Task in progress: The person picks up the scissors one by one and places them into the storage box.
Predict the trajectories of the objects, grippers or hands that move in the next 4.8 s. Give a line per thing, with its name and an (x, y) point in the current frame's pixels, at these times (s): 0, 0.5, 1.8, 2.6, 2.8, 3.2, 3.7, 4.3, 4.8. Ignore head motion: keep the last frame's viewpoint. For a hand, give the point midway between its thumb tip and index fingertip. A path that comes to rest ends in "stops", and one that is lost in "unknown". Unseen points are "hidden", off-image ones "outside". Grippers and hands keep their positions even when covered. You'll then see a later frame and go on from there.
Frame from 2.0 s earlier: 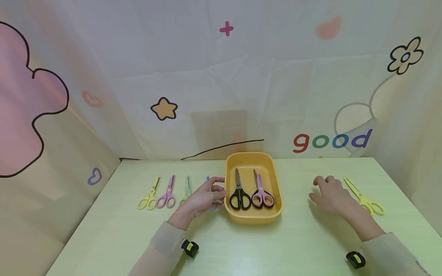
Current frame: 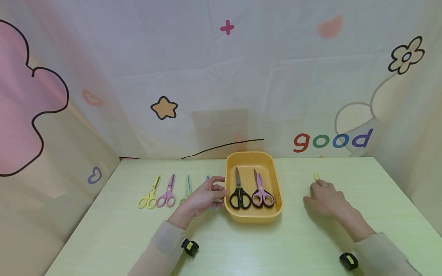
yellow scissors: (321, 189) (319, 187) (319, 188) (317, 184) (317, 181) (312, 175) (304, 177) (288, 171) (271, 172)
right hand: (305, 190) (305, 188) (310, 195) (306, 192) (305, 189) (300, 185) (295, 185) (280, 182) (264, 183)

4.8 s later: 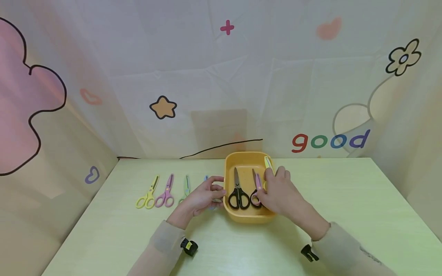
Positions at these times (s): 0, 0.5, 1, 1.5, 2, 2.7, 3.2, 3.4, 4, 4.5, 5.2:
yellow scissors: (270, 172) (259, 175) (260, 184) (260, 186) (261, 186) (262, 190) stops
left hand: (228, 182) (228, 182) (228, 182) (228, 182) (228, 182) (228, 182) (228, 182) (228, 182) (228, 183) (226, 182) (221, 189)
right hand: (263, 183) (254, 184) (253, 192) (255, 194) (251, 192) (263, 174) (275, 175) (275, 177) (274, 181) stops

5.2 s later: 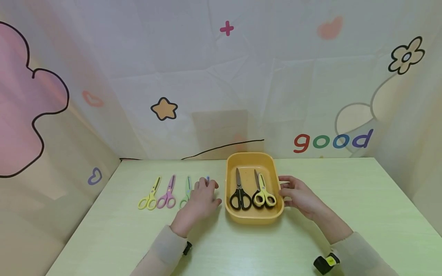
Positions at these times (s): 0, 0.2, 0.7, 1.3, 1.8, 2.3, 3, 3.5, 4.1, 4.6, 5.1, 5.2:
blue scissors: (209, 191) (209, 191) (208, 189) (208, 190) (209, 188) (211, 185) (209, 172) (221, 169) (240, 172) (244, 180) (243, 186) (242, 186)
left hand: (222, 190) (221, 191) (220, 196) (221, 197) (221, 199) (221, 196) (220, 184) (231, 181) (248, 185) (250, 192) (250, 198) (250, 198)

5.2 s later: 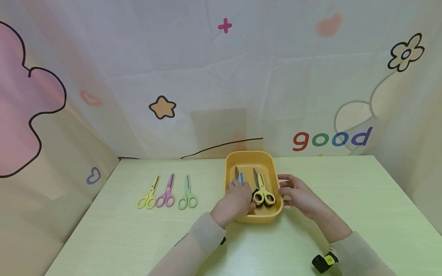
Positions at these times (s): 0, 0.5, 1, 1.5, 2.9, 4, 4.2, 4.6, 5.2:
light green scissors: (188, 192) (188, 192) (188, 192) (188, 192) (188, 192) (188, 188) (190, 187) (194, 185) (194, 185)
left hand: (249, 196) (248, 194) (247, 193) (250, 189) (222, 177) (206, 194) (209, 192) (209, 189) (205, 193)

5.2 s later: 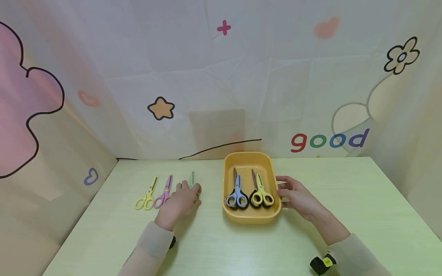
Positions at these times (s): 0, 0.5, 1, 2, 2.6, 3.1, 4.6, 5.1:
light green scissors: (192, 186) (192, 186) (194, 182) (203, 173) (220, 174) (233, 172) (240, 186) (236, 186)
left hand: (204, 194) (204, 193) (205, 190) (215, 181) (230, 184) (242, 184) (248, 194) (245, 193)

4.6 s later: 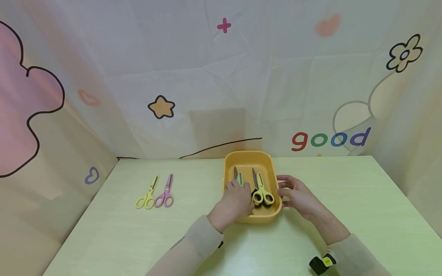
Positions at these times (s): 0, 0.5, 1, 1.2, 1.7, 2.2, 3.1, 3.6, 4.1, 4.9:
pink scissors: (166, 192) (166, 192) (166, 192) (166, 192) (166, 192) (166, 192) (166, 192) (166, 192) (168, 188) (187, 182)
left hand: (248, 193) (246, 192) (249, 189) (251, 189) (250, 183) (241, 183) (209, 186) (193, 189) (186, 192) (204, 187)

